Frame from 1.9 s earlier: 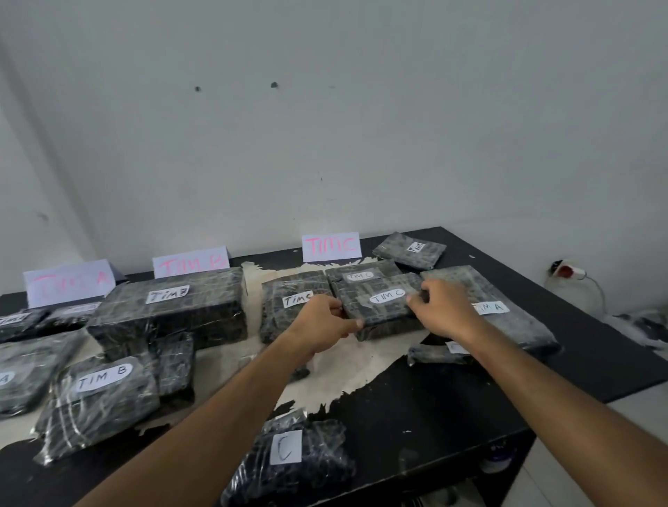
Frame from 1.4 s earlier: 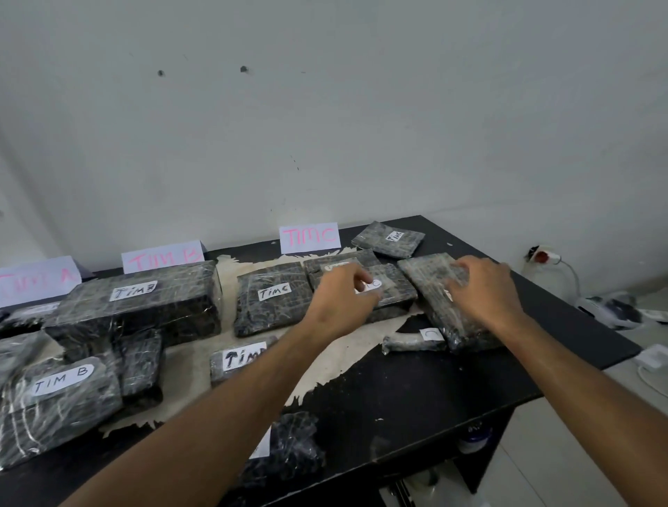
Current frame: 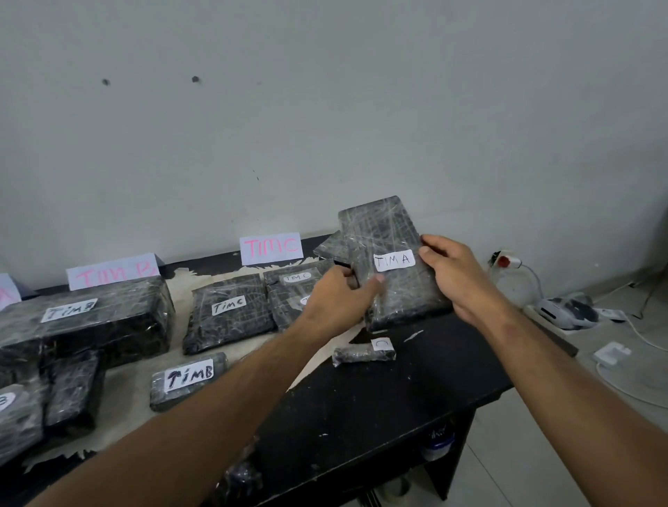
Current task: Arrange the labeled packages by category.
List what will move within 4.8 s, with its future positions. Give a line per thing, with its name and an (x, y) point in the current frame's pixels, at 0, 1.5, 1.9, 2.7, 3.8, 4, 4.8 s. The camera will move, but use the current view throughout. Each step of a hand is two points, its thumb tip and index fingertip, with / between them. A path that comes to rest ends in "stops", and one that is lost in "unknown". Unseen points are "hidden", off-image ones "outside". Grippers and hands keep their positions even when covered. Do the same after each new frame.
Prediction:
long wrapped package labeled TIM A: (390, 261) (218, 286) outside hidden outside stops
lumpy wrapped bundle labeled C: (238, 476) (238, 476) (238, 476) (238, 476) (238, 476) (238, 476) (208, 472)
left hand: (382, 273)/(372, 282) (210, 297)/(213, 304) outside outside outside outside outside/(168, 451)
right hand: (421, 249)/(412, 239) (246, 291)/(261, 254) (39, 318)/(63, 276) outside outside outside outside/(165, 456)

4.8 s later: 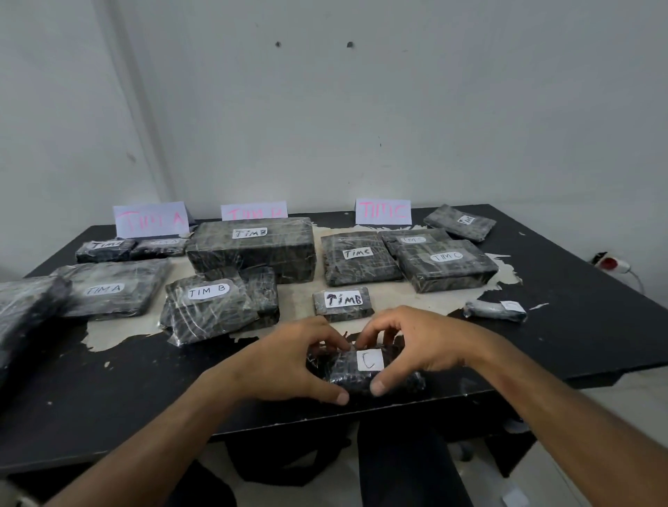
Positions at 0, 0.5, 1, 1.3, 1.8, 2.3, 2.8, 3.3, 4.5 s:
lumpy wrapped bundle labeled C: (374, 370) (393, 332) (412, 304) (401, 295) (407, 298) (409, 291) (415, 298) stops
small package labeled TIM B with arrow: (343, 303) (343, 303) (343, 303) (343, 303) (349, 299) (352, 298) (339, 300) (295, 300) (292, 298)
small wrapped roll with white label: (343, 345) (343, 345) (347, 342) (348, 347) (348, 347) (348, 347) (348, 347) (348, 347) (357, 350)
left hand: (349, 398)/(351, 346) (362, 383)/(352, 330) (343, 349)/(349, 332) (355, 320)/(346, 306) (350, 307)/(349, 282) (352, 310)/(352, 280) (285, 299)/(284, 274) (274, 312)/(276, 278) (349, 357)/(340, 355)
right hand: (370, 391)/(353, 347) (404, 346)/(389, 313) (418, 318)/(414, 290) (403, 305)/(409, 279) (398, 314)/(421, 305) (397, 301)/(412, 285) (335, 311)/(326, 284) (302, 301)/(300, 284) (381, 358)/(362, 327)

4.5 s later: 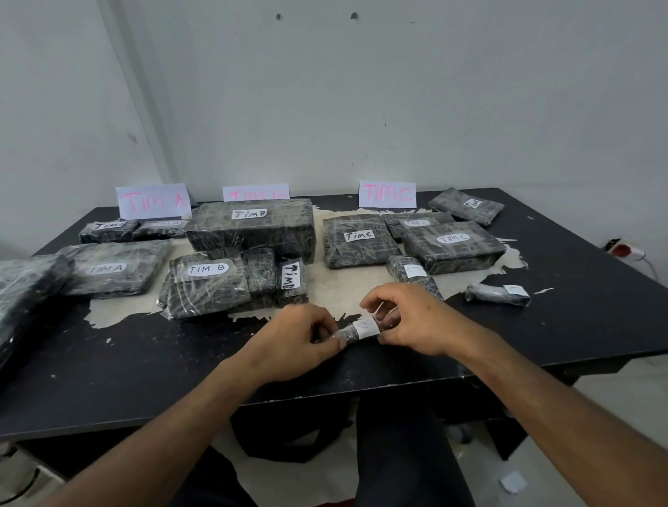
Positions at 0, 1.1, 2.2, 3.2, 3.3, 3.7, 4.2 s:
small wrapped roll with white label: (355, 331) (385, 312) (303, 321) (311, 278) stops
left hand: (346, 338)/(337, 336) (394, 318)/(387, 312) (294, 334)/(306, 326) (297, 309)/(290, 286) (297, 309)/(291, 283) (345, 302)/(345, 288) (485, 300)/(479, 288)
right hand: (379, 339)/(360, 309) (428, 294)/(427, 300) (295, 342)/(306, 339) (308, 299)/(309, 280) (305, 300)/(309, 280) (352, 291)/(350, 275) (495, 288)/(501, 270)

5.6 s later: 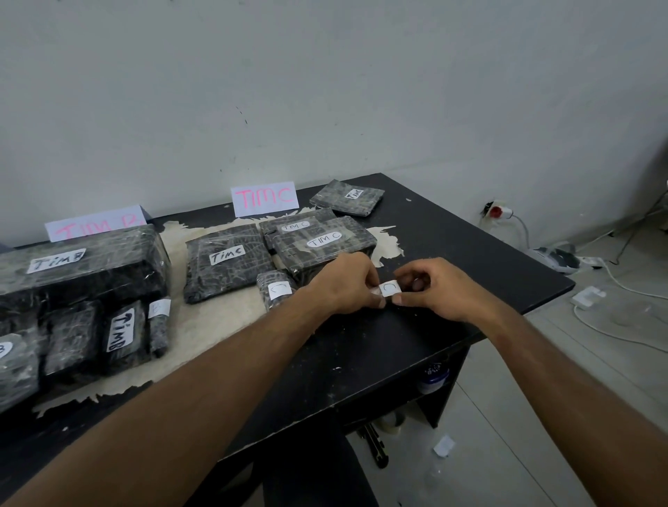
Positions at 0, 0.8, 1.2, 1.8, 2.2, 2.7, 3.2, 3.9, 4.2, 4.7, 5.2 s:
small wrapped roll labeled C: (382, 291) (345, 360) (229, 395) outside outside outside outside outside outside (122, 364) (212, 319)
medium package with oval TIM B label: (16, 361) (16, 361) (16, 361) (16, 361) (16, 361) (16, 361) (16, 361) (16, 361) (16, 361) (17, 359) outside
left hand: (384, 302)/(377, 291) (332, 377)/(344, 341) (228, 413)/(236, 376) (18, 489)/(8, 471) outside outside outside outside outside (73, 405)/(46, 364) outside
right hand: (390, 299)/(391, 279) (361, 376)/(359, 342) (255, 409)/(259, 372) (31, 459)/(69, 425) outside outside outside outside outside (134, 381)/(122, 356) (211, 330)/(215, 328)

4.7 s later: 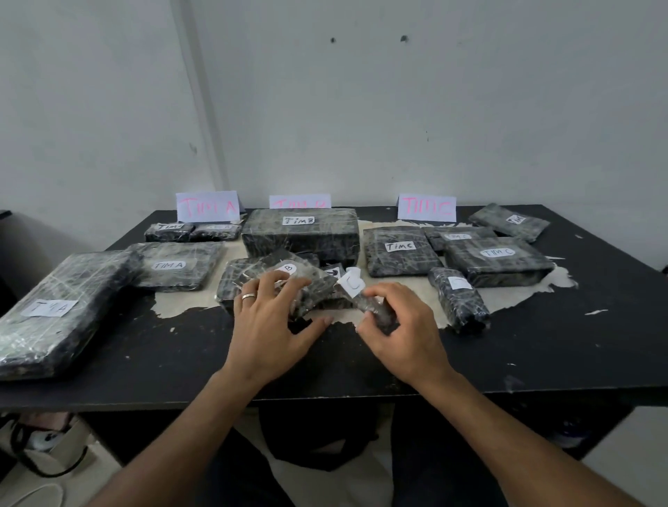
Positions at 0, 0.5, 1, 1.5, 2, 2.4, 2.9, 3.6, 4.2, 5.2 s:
small wrapped roll labeled C: (366, 299) (403, 292) (417, 282) (420, 291) stops
flat square package labeled TIM C: (509, 222) (509, 222) (509, 222) (509, 222) (509, 222) (509, 222) (507, 225) (599, 262) (627, 333) (407, 385)
medium package with oval TIM B label: (282, 278) (268, 276) stops
left hand: (325, 317)/(308, 285) (273, 308)/(271, 290) (330, 316)/(326, 311) (417, 312)/(414, 302) (496, 270)/(489, 264) (512, 222)/(506, 226) (513, 224)/(494, 219) (592, 265)/(570, 240) (625, 336)/(609, 329) (383, 456)/(376, 366)
right hand: (368, 314)/(365, 293) (399, 300)/(403, 299) (414, 294)/(416, 294) (462, 274)/(465, 269) (547, 251)/(544, 255) (535, 224)/(537, 223) (506, 222)/(533, 212) (594, 256)/(631, 257) (635, 326)/outside (459, 379)/(456, 377)

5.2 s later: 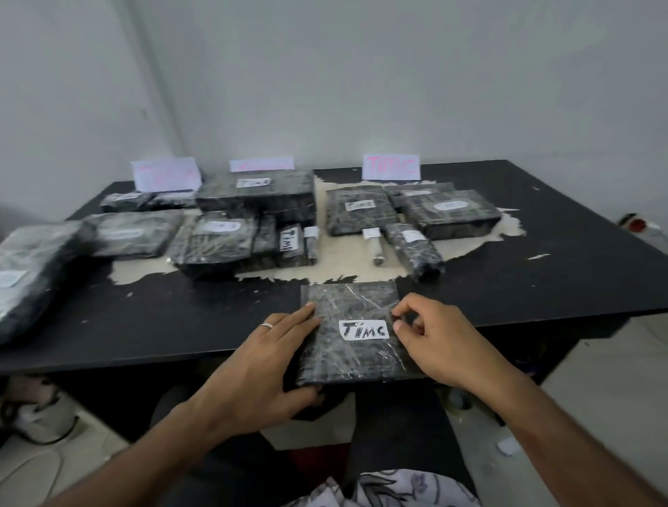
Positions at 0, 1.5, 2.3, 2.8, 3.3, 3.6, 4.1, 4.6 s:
flat square package labeled TIM C: (353, 331) (315, 325) (317, 326) (338, 335) (480, 334) (511, 305) (490, 267) (483, 263)
left hand: (320, 389)/(319, 314) (293, 378)/(305, 321) (291, 374)/(302, 327) (334, 395)/(325, 333) (484, 399)/(471, 334) (520, 360)/(505, 303) (493, 305)/(470, 279) (484, 298)/(467, 270)
right hand: (395, 321)/(393, 319) (330, 315)/(358, 311) (335, 326)/(359, 312) (363, 327)/(382, 318) (517, 315)/(518, 318) (550, 293)/(561, 299) (520, 267)/(532, 265) (513, 262)/(526, 261)

